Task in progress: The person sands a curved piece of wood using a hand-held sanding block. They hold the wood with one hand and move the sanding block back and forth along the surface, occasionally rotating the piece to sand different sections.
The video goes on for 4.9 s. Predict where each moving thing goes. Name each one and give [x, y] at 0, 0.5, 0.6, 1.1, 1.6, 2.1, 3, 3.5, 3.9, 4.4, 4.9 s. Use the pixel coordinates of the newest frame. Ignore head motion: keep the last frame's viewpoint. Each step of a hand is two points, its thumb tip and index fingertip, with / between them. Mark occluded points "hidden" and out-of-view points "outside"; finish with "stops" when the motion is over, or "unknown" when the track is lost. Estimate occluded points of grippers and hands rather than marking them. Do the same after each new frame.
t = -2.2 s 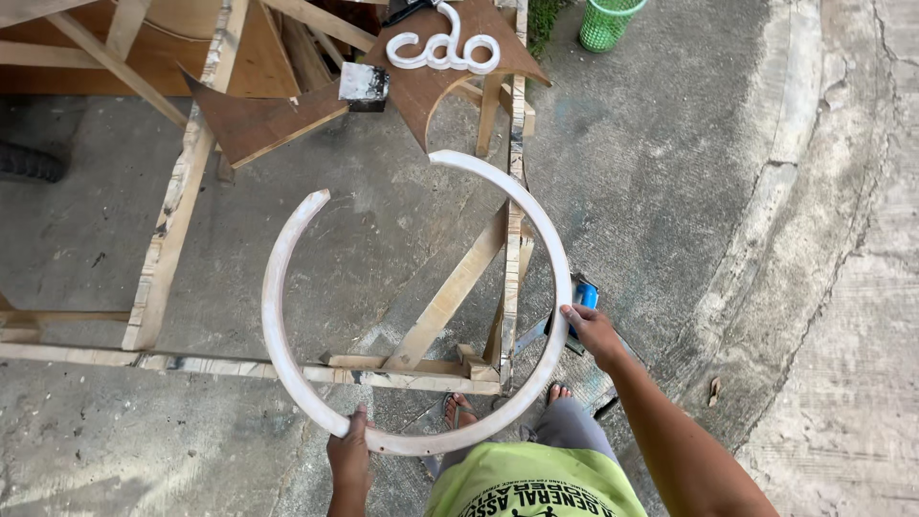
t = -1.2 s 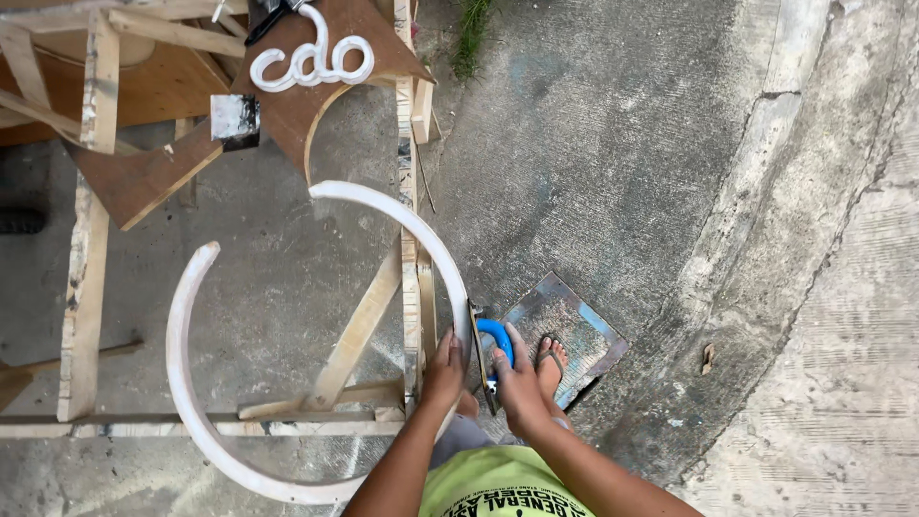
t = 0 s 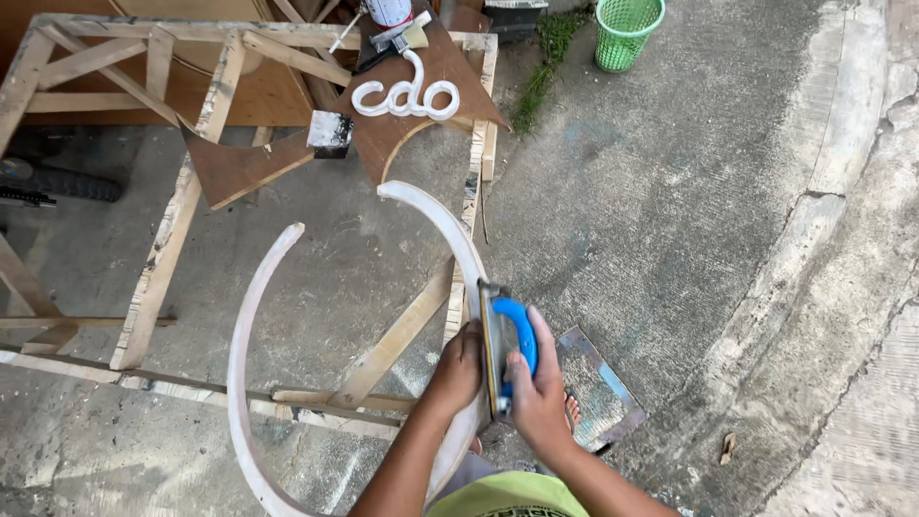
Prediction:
white C-shaped wooden piece: [472, 280] [476, 270] [470, 262] [469, 249] [461, 249] [471, 280] [470, 294] [491, 299] [487, 295] [443, 260] [450, 296]
sanding block with blue handle: [503, 349] [502, 256] [500, 271] [502, 322] [496, 317] [494, 267] [478, 232] [475, 194] [557, 225] [493, 347] [478, 284]
left hand: [468, 322]/[493, 326] [478, 314]/[492, 314] [472, 307]/[495, 312] [477, 319]/[497, 341] [473, 327]/[494, 343] [480, 346]/[496, 353] [477, 361]/[486, 382] [495, 381]/[507, 388] [503, 378]/[503, 366] [456, 334]/[484, 331] [457, 344]/[481, 335]
right hand: [517, 283]/[533, 250] [512, 259]/[524, 224] [512, 278]/[524, 237] [515, 329]/[526, 278] [510, 323]/[523, 271] [503, 275]/[513, 217] [492, 241]/[498, 185] [480, 181]/[449, 159] [557, 237]/[531, 195] [515, 335]/[511, 286] [492, 263]/[490, 216]

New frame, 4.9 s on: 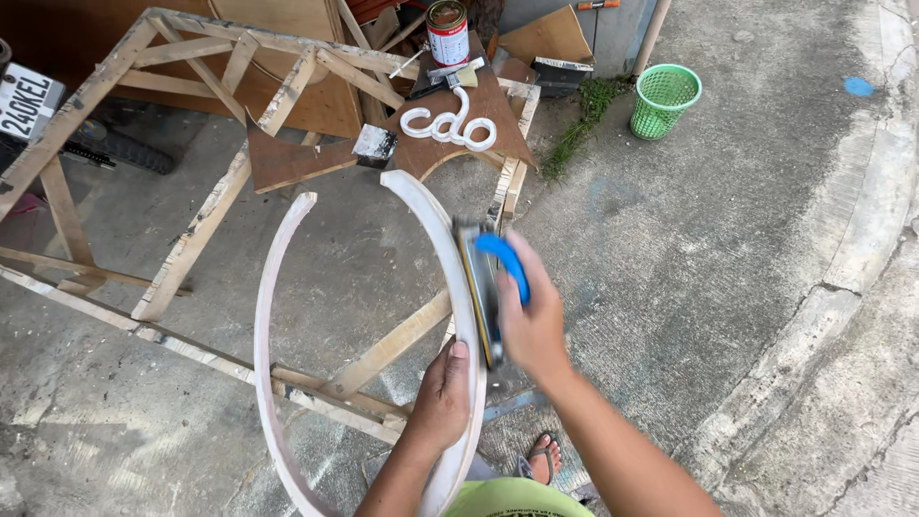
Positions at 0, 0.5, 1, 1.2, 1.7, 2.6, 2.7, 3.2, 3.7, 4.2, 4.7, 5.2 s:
white C-shaped wooden piece: [461, 302] [473, 302] [466, 298] [479, 305] [474, 307] [450, 313] [444, 314] [428, 296] [412, 271] [415, 296] [438, 293] [452, 300]
sanding block with blue handle: [488, 290] [504, 306] [510, 379] [503, 276] [500, 286] [471, 308] [470, 310] [468, 388] [468, 340] [429, 277] [430, 237] [459, 270]
left hand: [459, 345]/[483, 343] [463, 334]/[486, 344] [459, 336]/[484, 341] [475, 349]/[491, 365] [470, 354]/[481, 375] [445, 340]/[473, 340] [439, 339]/[464, 344] [423, 329]/[454, 319] [432, 332]/[454, 314] [426, 325]/[428, 312] [453, 326]/[465, 319] [468, 329]/[484, 331]
right hand: [504, 274]/[509, 232] [512, 293]/[514, 253] [519, 364]/[518, 321] [515, 267]/[521, 227] [519, 278]/[524, 231] [488, 288]/[484, 245] [491, 297]/[486, 251] [485, 375]/[482, 327] [486, 331]/[469, 290] [437, 254]/[417, 216] [436, 218]/[421, 184] [467, 250]/[449, 221]

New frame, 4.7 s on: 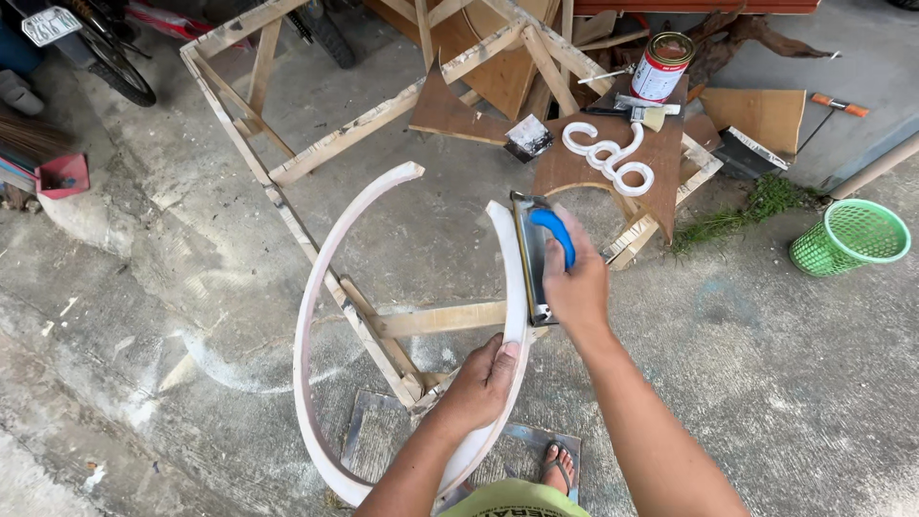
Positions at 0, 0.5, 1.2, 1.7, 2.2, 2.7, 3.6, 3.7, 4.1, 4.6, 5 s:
white C-shaped wooden piece: [515, 309] [523, 321] [548, 339] [532, 303] [526, 311] [528, 294] [562, 339] [560, 336] [564, 334] [565, 332] [570, 313]
sanding block with blue handle: [538, 257] [547, 300] [567, 294] [564, 328] [561, 342] [560, 359] [571, 280] [564, 275] [573, 277] [601, 300] [600, 315]
left hand: [512, 346]/[525, 344] [523, 356]/[535, 364] [547, 387]/[540, 400] [534, 312]/[546, 321] [529, 327]/[548, 347] [529, 339]/[546, 355] [563, 354]/[568, 376] [559, 353]/[562, 372] [563, 350]/[565, 370] [565, 348]/[564, 371] [565, 317]/[570, 341]
right hand: [554, 244]/[559, 207] [564, 288]/[563, 253] [581, 288]/[580, 249] [579, 321]/[591, 285] [571, 327]/[571, 293] [571, 347]/[569, 311] [572, 266]/[558, 254] [567, 261]/[563, 239] [577, 265]/[565, 243] [603, 288]/[589, 262] [606, 304]/[604, 270]

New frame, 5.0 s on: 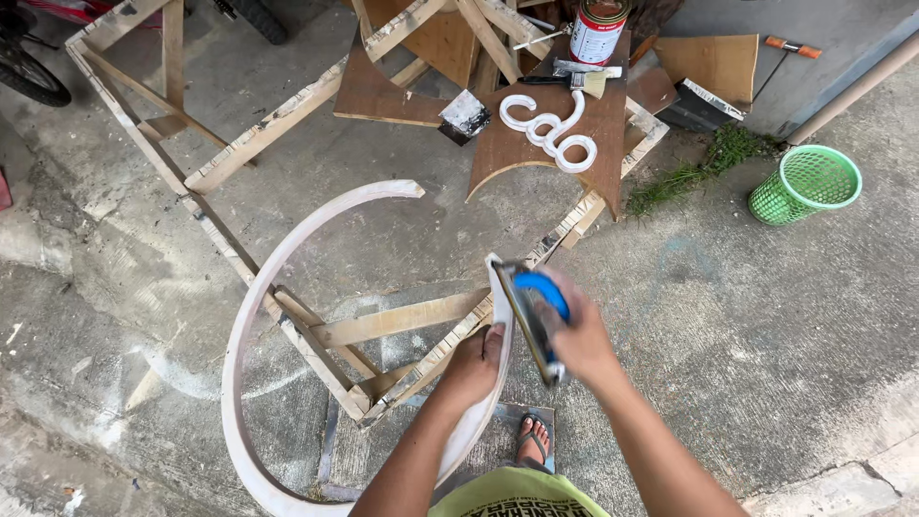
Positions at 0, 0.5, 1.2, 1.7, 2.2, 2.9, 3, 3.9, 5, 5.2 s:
white C-shaped wooden piece: [503, 316] [517, 277] [520, 305] [513, 306] [517, 299] [507, 276] [497, 291] [498, 266] [484, 221] [479, 272]
sanding block with blue handle: [533, 316] [527, 360] [564, 292] [526, 364] [544, 326] [485, 369] [516, 312] [524, 272] [478, 315] [529, 220]
left hand: [495, 324]/[506, 344] [508, 290]/[526, 295] [520, 253]/[526, 258] [518, 250]/[527, 261] [482, 319]/[488, 317] [482, 317]/[504, 324] [480, 319]/[497, 322] [477, 300]/[489, 307] [457, 288]/[472, 309] [455, 305]/[473, 302]
right hand: [538, 305]/[536, 267] [540, 315]/[557, 276] [578, 284]/[610, 263] [507, 360]/[563, 331] [545, 313]/[573, 288] [509, 361]/[518, 325] [545, 291]/[545, 261] [548, 259]/[576, 232] [505, 299]/[519, 255] [551, 204]/[592, 181]

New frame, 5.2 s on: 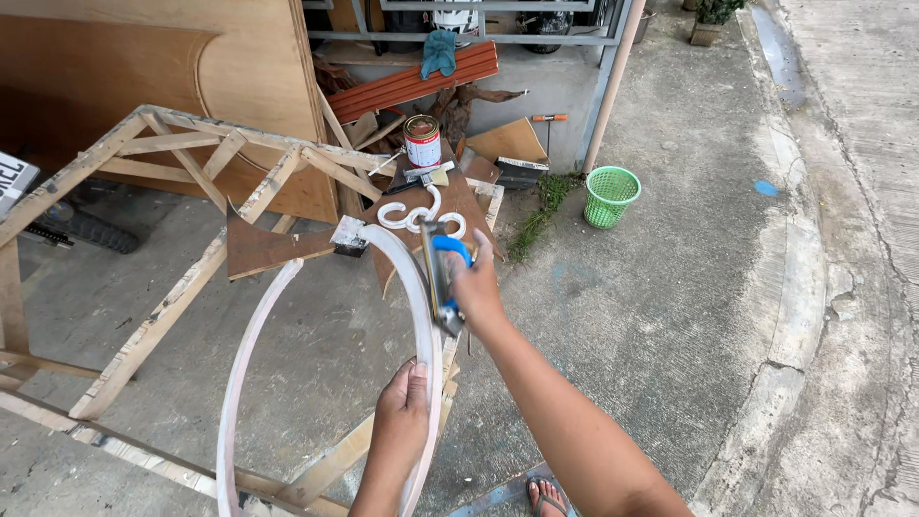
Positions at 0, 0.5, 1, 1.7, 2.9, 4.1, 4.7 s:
white C-shaped wooden piece: [425, 333] [407, 315] [414, 331] [412, 293] [415, 287] [451, 345] [451, 355]
sanding block with blue handle: [444, 276] [450, 284] [440, 324] [438, 378] [450, 370] [466, 310] [469, 338]
left hand: [418, 367]/[431, 362] [396, 349]/[401, 337] [415, 364]/[412, 346] [416, 372]/[437, 365] [421, 373]/[440, 369] [454, 390]/[450, 369] [451, 382]/[447, 355]
right hand: [454, 256]/[473, 232] [467, 269]/[467, 241] [459, 303]/[453, 269] [458, 358]/[452, 313] [472, 345]/[461, 300] [480, 282]/[464, 248] [487, 308]/[475, 271]

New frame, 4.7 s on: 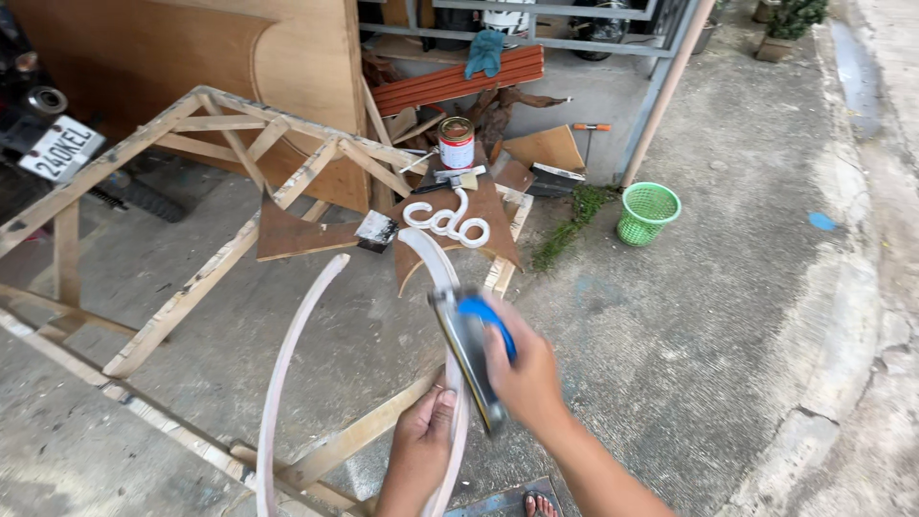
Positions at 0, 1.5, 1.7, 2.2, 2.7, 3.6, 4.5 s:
white C-shaped wooden piece: [454, 366] [151, 446] [291, 497] [223, 411] [180, 476] outside outside
sanding block with blue handle: [471, 353] [196, 493] [207, 425] [237, 503] outside outside outside
left hand: [450, 394]/[451, 365] [279, 481]/[326, 466] [259, 501]/[314, 487] [323, 505]/[297, 487] outside/[265, 509] outside outside
right hand: [492, 326]/[485, 287] [239, 490]/[206, 441] [224, 400]/[207, 350] [254, 479]/[220, 435] outside/[182, 507] outside outside

